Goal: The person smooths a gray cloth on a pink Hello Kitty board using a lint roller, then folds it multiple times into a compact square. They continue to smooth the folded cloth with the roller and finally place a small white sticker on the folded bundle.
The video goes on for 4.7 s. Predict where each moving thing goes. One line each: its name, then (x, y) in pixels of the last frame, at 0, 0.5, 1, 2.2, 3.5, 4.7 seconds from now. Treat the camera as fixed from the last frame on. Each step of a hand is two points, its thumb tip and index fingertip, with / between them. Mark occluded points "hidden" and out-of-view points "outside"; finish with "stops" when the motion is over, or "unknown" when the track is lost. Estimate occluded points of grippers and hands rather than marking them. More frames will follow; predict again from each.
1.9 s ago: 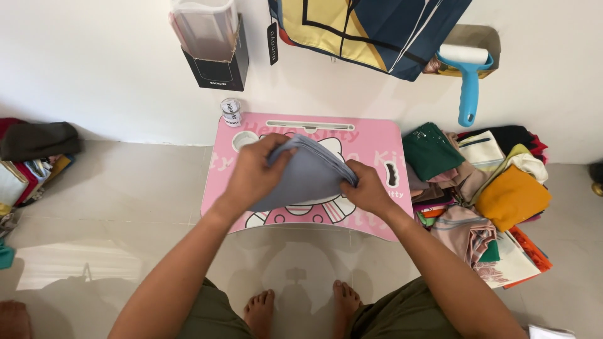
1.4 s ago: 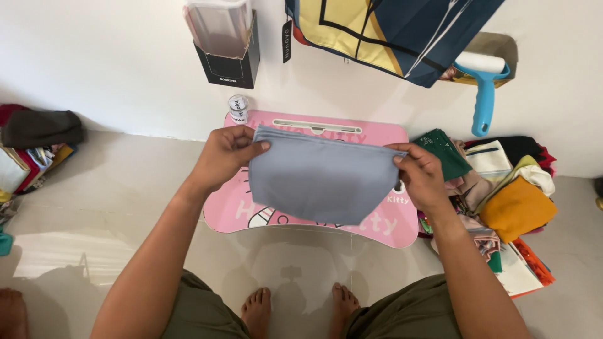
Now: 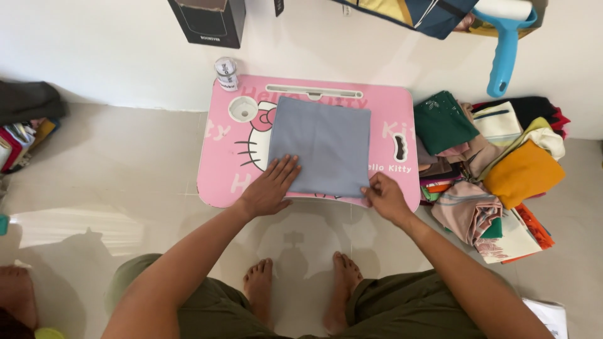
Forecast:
gray cloth: (320, 148) (318, 150) (316, 149) (312, 146) (309, 155) (310, 167)
left hand: (290, 204)/(300, 168) (314, 216)/(324, 175) (309, 216)/(325, 179) (311, 194)/(291, 168) (314, 195)/(293, 169) (306, 187)/(283, 157)
right hand: (364, 190)/(367, 190) (359, 161)/(371, 152) (364, 115)/(371, 108) (337, 155)/(354, 133) (337, 171)/(350, 149) (333, 189)/(354, 162)

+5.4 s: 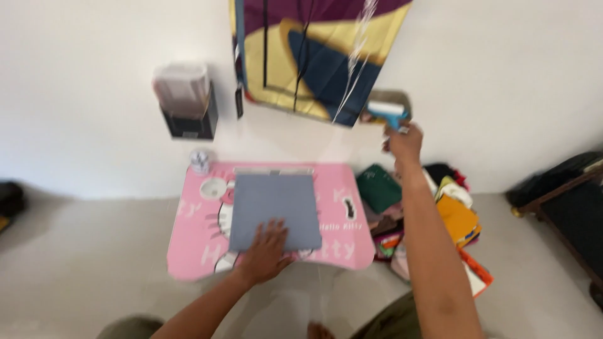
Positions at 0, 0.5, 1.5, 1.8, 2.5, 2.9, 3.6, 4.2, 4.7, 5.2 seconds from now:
gray cloth: (275, 211) (262, 200) stops
blue lint roller: (391, 117) (335, 219) (315, 209) (279, 212) (314, 214) (245, 218) (258, 191) (285, 218) (277, 175) (299, 190)
left hand: (295, 257)/(286, 228) (319, 281)/(321, 250) (300, 288)/(315, 255) (301, 283)/(313, 247) (299, 286)/(318, 264) (301, 278)/(317, 255) (273, 274)/(279, 241) (271, 269)/(273, 237) (266, 263)/(275, 238) (274, 271)/(286, 245)
right hand: (388, 124)/(399, 123) (338, 233)/(342, 225) (321, 207)/(317, 201) (285, 214)/(281, 205) (319, 214)/(313, 205) (253, 223)/(248, 211) (256, 199)/(258, 190) (280, 224)/(281, 216) (275, 185)/(276, 178) (295, 200)/(297, 192)

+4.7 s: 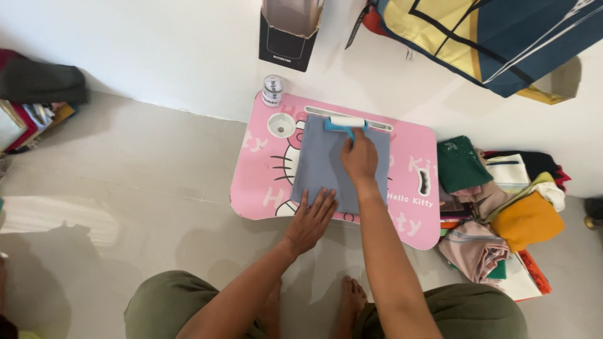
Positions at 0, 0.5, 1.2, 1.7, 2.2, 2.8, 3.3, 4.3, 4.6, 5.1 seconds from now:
blue lint roller: (348, 128) (368, 152) (387, 190) (312, 169) (379, 201) (382, 142) (347, 186) (324, 136) (325, 137) (513, 163)
left hand: (320, 225)/(337, 204) (326, 235)/(347, 214) (325, 225)/(322, 186) (317, 186)/(309, 148) (335, 252)/(352, 216) (327, 249)/(351, 220) (326, 252)/(349, 229) (311, 251)/(337, 216) (311, 247)/(336, 215) (327, 227)/(333, 218)
right hand: (350, 143)/(352, 134) (369, 166)/(372, 157) (403, 195)/(396, 181) (321, 178)/(315, 163) (382, 218)/(390, 206) (381, 157)/(386, 148) (349, 201)/(353, 189) (321, 154)/(326, 143) (324, 151)/(331, 141) (512, 190)/(527, 178)

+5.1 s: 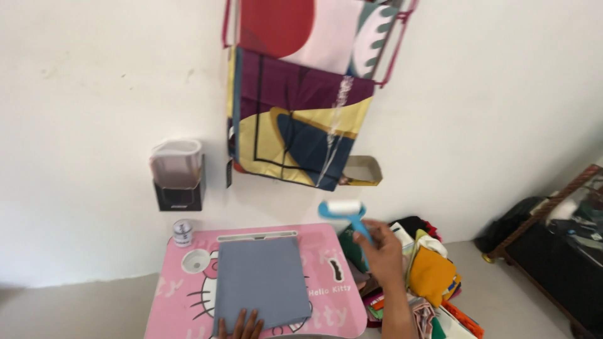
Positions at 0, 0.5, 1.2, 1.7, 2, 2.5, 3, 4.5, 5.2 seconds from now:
blue lint roller: (351, 218) (360, 173) (359, 183) stops
left hand: (262, 330)/(264, 317) outside/(257, 319) outside/(239, 305) outside/(238, 314) (217, 337)/(234, 313) (223, 308)/(218, 312) (232, 286)/(225, 289) (225, 286)/(218, 296) (223, 288)/(216, 298)
right hand: (354, 233)/(360, 223) (360, 183)/(365, 176) outside/(287, 291) (319, 327)/(290, 299) (322, 322)/(292, 303) (307, 291)/(309, 296) (305, 277)/(309, 288) (301, 273)/(309, 280) (300, 272)/(307, 275)

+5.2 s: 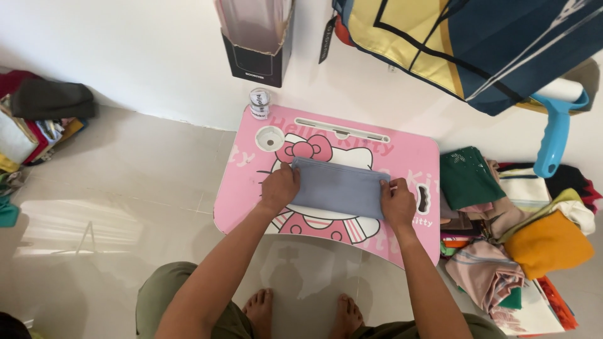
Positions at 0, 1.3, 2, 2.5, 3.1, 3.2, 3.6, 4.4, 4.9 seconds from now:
gray cloth: (339, 188) (330, 192) (339, 175) (339, 174) (336, 176) (337, 177) (339, 177) (325, 181) (325, 181)
blue lint roller: (559, 111) (559, 111) (559, 111) (559, 111) (559, 111) (559, 111) outside (365, 167) (350, 194)
left hand: (297, 170)/(288, 176) (293, 171)/(286, 173) (315, 197)/(307, 172) (314, 196)/(305, 168) (311, 196)/(304, 165) (311, 195)/(304, 166) (342, 233)/(342, 199) (348, 249)/(343, 217) (308, 268)/(309, 232)
right hand: (384, 183)/(390, 187) (364, 184)/(378, 171) (350, 201)/(356, 169) (373, 202)/(386, 166) (601, 142)/(583, 158) outside/(588, 126) (586, 135)/outside (370, 183)/(373, 173) (356, 210)/(361, 199)

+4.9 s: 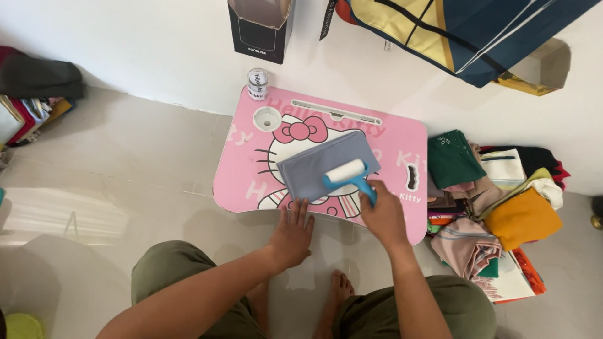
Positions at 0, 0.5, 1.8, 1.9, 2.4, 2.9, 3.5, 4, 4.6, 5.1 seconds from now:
gray cloth: (326, 165) (326, 165) (326, 165) (326, 165) (326, 165) (326, 175) (334, 178) (332, 188) (331, 188) (331, 196)
blue lint roller: (353, 180) (330, 154) (307, 184) (301, 176) (346, 189) (364, 175) (375, 157) (477, 204) (601, 118) (568, 142)
left hand: (310, 254)/(311, 219) (308, 250)/(311, 222) (316, 277)/(321, 252) (319, 275)/(320, 249) (312, 244)/(316, 208) (317, 225)/(312, 199) (326, 222)/(313, 196) (328, 232)/(308, 206) (321, 220)/(305, 214) (315, 207)/(304, 193)
right hand: (360, 195)/(364, 184) (335, 171)/(341, 161) (318, 200)/(322, 193) (312, 191)/(316, 186) (356, 201)/(362, 193) (373, 191)/(380, 183) (384, 172)/(386, 163) (479, 207)/(481, 208) (564, 131)/(576, 123) outside

